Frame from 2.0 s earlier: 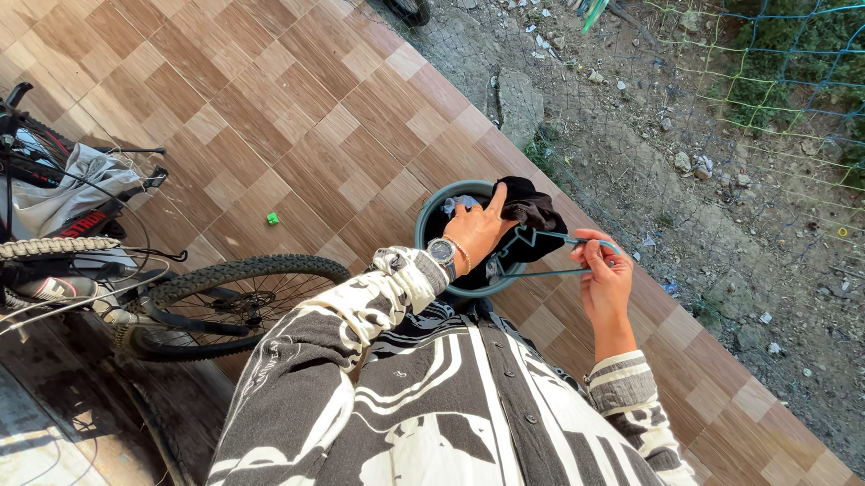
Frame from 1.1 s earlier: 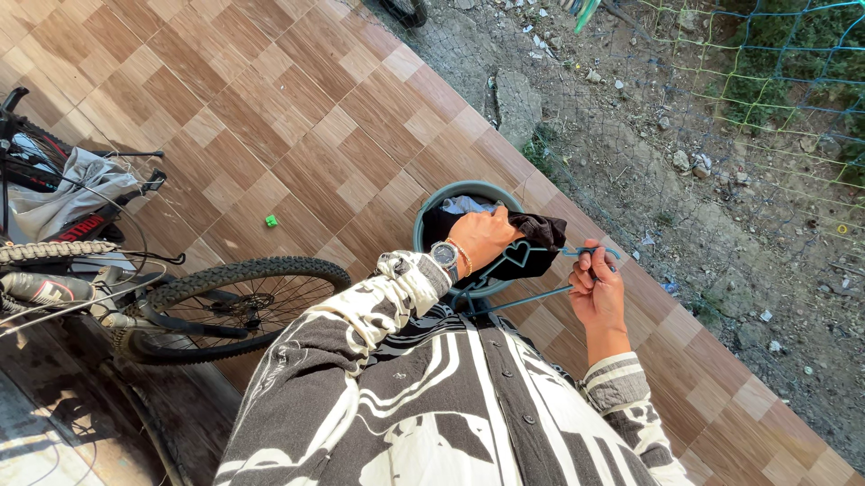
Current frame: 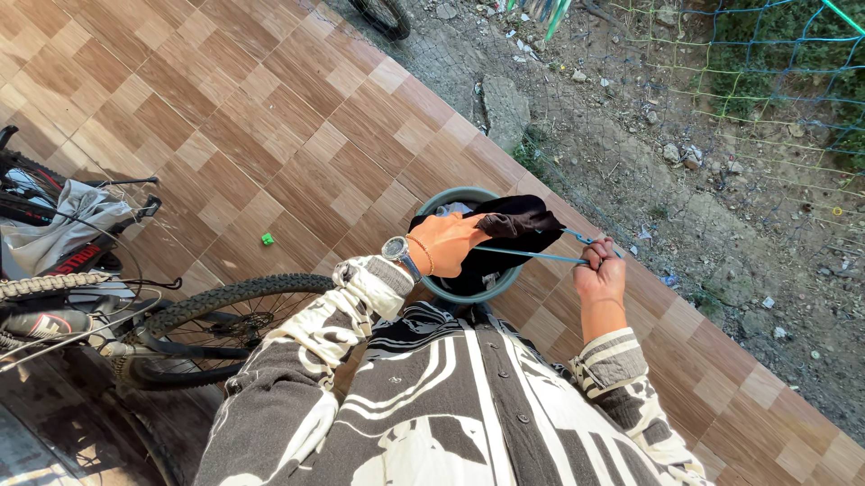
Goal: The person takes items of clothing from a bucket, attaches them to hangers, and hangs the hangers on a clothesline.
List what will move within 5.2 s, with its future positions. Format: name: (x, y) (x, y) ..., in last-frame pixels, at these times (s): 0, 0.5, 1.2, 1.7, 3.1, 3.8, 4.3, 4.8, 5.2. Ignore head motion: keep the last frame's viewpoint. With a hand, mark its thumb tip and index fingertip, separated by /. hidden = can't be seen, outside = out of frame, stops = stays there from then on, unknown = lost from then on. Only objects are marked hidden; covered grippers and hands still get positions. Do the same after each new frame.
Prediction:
black T-shirt: (514, 232) (501, 228) (545, 228) (537, 226) (541, 258) (538, 268) (526, 248) (521, 248) (516, 238)
blue plastic hanger: (551, 246) (596, 236) (583, 260) (570, 262) hidden hidden (490, 190) (491, 187) (526, 211)
left hand: (458, 257)/(502, 230) (512, 297)/(537, 282) (552, 239)/(540, 187) (531, 188)/(537, 193) (512, 202)/(530, 190) (525, 222)/(522, 219) (482, 211)/(475, 207) (483, 150)/(485, 148) (532, 200)/(523, 200)
right hand: (611, 236)/(609, 238) (600, 230)/(597, 228) (612, 261)/(609, 262) (585, 274)/(583, 275) (624, 288)/(623, 262) (618, 288)/(594, 264) (624, 260)/(608, 248) (606, 311)/(605, 299) (595, 267)/(606, 257)

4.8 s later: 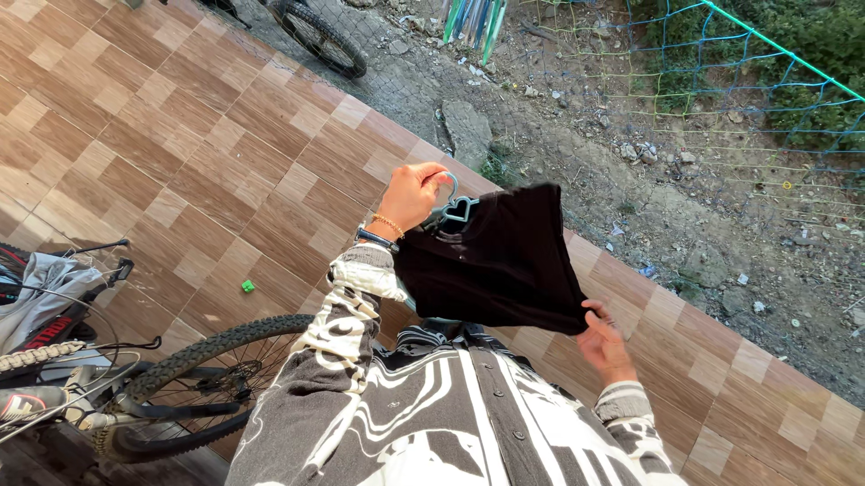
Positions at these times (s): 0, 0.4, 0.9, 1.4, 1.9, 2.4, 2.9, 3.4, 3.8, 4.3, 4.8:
black T-shirt: (497, 263) (489, 254) (478, 248) (516, 258) (521, 237) (540, 248) (536, 251) (530, 240) (533, 248) (533, 237) (507, 212)
blue plastic hanger: (458, 209) (494, 227) (503, 226) (558, 240) (610, 240) (608, 242) (604, 243) (577, 222) (553, 228) (522, 193) (458, 159)
left hand: (444, 175)/(446, 173) (499, 216)/(490, 217) (459, 186)/(461, 181) (465, 214)/(454, 238) (423, 182)/(425, 178) (448, 208)/(456, 199) (501, 205)/(498, 209) (493, 220)/(489, 213) (514, 232)/(513, 210) (480, 193)/(478, 187) (417, 163)/(417, 160)
right hand: (590, 313)/(587, 301) (571, 271)/(580, 260) (520, 226)/(518, 217) (579, 228)/(575, 233) (639, 234)/(628, 239) (640, 233)/(627, 238) (624, 241)/(624, 235) (599, 218)/(594, 219) (573, 220)/(568, 220) (605, 253)/(617, 240) (621, 243)/(625, 243)

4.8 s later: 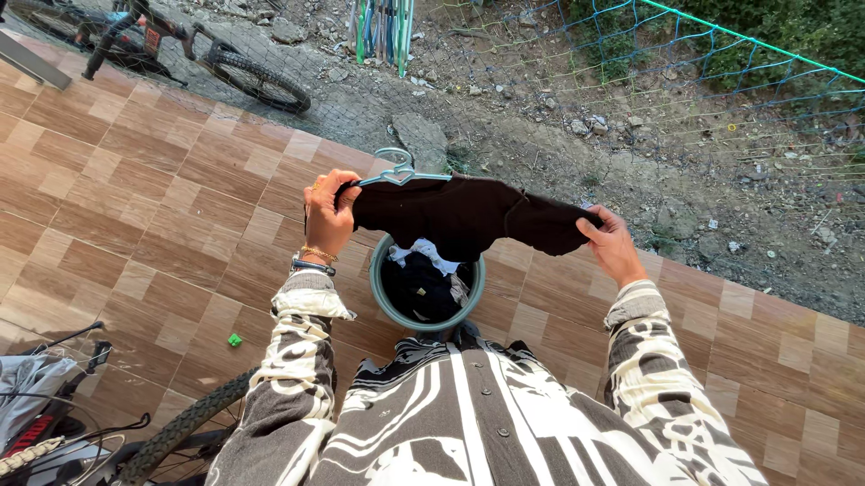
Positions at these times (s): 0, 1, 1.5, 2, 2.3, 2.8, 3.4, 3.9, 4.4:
black T-shirt: (459, 216) (450, 230) (508, 230) (529, 225) (543, 232) (518, 229) (596, 259) outside outside
blue plastic hanger: (399, 175) (464, 195) (560, 186) (607, 194) (625, 202) (552, 194) (646, 149) hidden hidden
left hand: (359, 187)/(358, 184) (419, 198)/(419, 191) (375, 231)/(373, 221) (406, 182)/(404, 174) (403, 167)/(383, 139) (566, 226)/(551, 197) (651, 152)/(661, 154) outside outside
right hand: (577, 222)/(581, 221) (493, 216)/(495, 188) (581, 202)/(585, 194) (623, 215)/(625, 209) (636, 224)/(637, 219) (560, 255)/(554, 236) (693, 209)/(700, 202) outside unknown

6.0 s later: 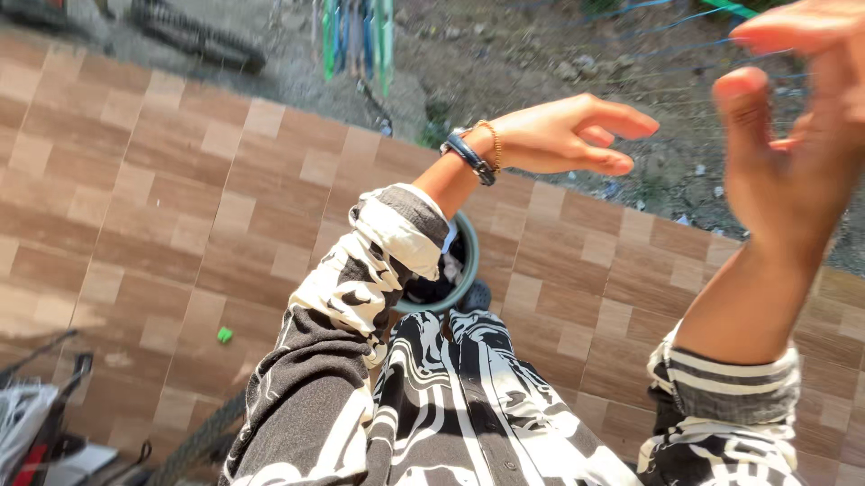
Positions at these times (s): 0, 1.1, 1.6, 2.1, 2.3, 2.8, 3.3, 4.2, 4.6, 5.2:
black garment with yellow tag: (432, 283) (408, 271) (378, 263) (381, 255) (406, 269) (417, 270) (419, 254) (380, 243) (410, 241) (317, 274)
left hand: (627, 173)/(653, 130) (409, 314)/(410, 310) (412, 290)/(406, 278) (390, 282)/(382, 270) (391, 280)/(389, 257) (401, 255)/(414, 243) (375, 255)/(373, 228) (311, 214)/(327, 212) (345, 263)/(334, 250) (332, 236)/(326, 240)
right hand: (653, 123)/(665, 88) (428, 311)/(425, 299) (407, 261)/(407, 263) (444, 251)/(431, 250) (464, 240)/(447, 222) (438, 235)/(430, 226) (475, 229)/(448, 221) (436, 231)/(435, 228) (437, 176)/(430, 171) (383, 18)/(384, 19)

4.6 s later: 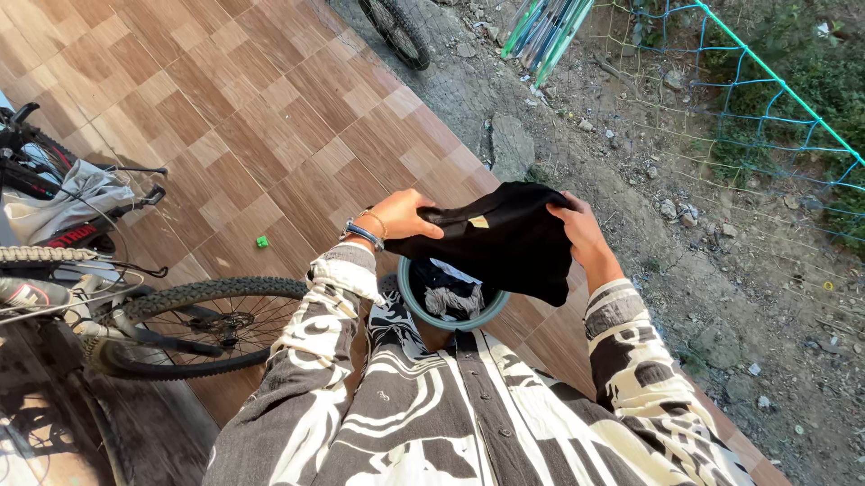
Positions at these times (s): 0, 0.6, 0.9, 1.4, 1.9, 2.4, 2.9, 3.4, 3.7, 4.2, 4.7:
black garment with yellow tag: (500, 240) (412, 223) (411, 214) (441, 177) (443, 213) (467, 261) (492, 260) (467, 256) (449, 248) (459, 253) (484, 253)
pale green plastic hanger: hidden (613, 23) (638, 39) (611, 180) (514, 221) (518, 242) (550, 253) (548, 248) (543, 280) (479, 284) (547, 264)
left hand: (441, 224)/(436, 211) (441, 200)/(432, 203) (435, 176)/(434, 181) (461, 144)/(450, 164) (454, 145)/(471, 167) (457, 261)/(452, 230) (471, 255)/(479, 245) (487, 213)/(486, 216) (479, 203)/(475, 204) (493, 224)/(483, 222) (488, 231)/(487, 229)
right hand: (550, 207)/(546, 200) (593, 59)/(592, 61) (631, 67)/(624, 69) (600, 223)/(595, 220) (486, 260)/(512, 249) (506, 246)/(513, 253) (540, 246)/(539, 251) (571, 295)/(570, 268) (585, 311)/(581, 295) (510, 284)/(501, 279) (599, 283)/(590, 276)

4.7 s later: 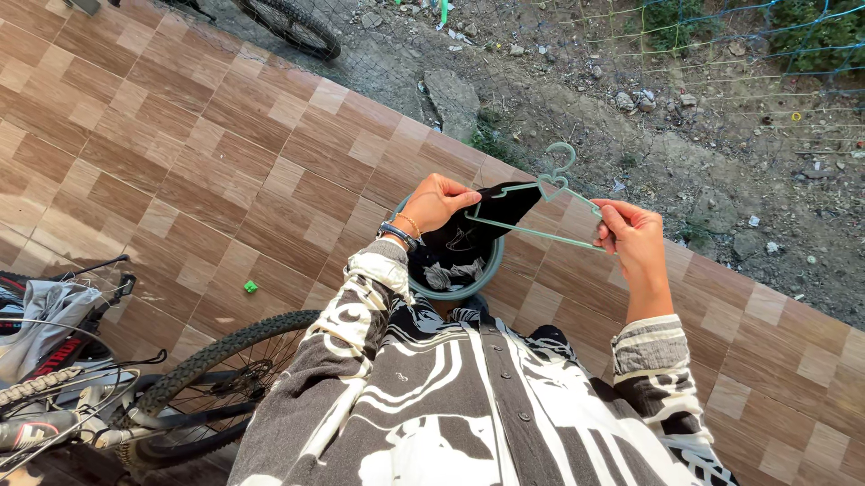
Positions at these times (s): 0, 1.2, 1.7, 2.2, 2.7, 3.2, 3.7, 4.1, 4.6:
black garment with yellow tag: (480, 223) (506, 221) (484, 235) (508, 253) (494, 228) (503, 227) (524, 250) (518, 256) (504, 214)
pale green plastic hanger: (543, 209) (540, 245) hidden hidden hidden hidden (528, 200) (523, 206) (446, 139)
left hand: (476, 201)/(473, 199) (518, 195)/(510, 197) (553, 279)/(545, 280) (514, 212)/(501, 215) (541, 267)/(521, 271) (543, 251)/(532, 252) (487, 217)/(476, 206) (464, 234)/(464, 227) (405, 190)/(405, 188)
right hand: (599, 207)/(587, 204) (547, 246)/(545, 232) (542, 266)/(544, 234) (531, 270)/(534, 252) (548, 273)/(535, 245) (547, 262)/(556, 228) (562, 263)/(562, 242) (569, 261)/(567, 245) (621, 267)/(620, 263)

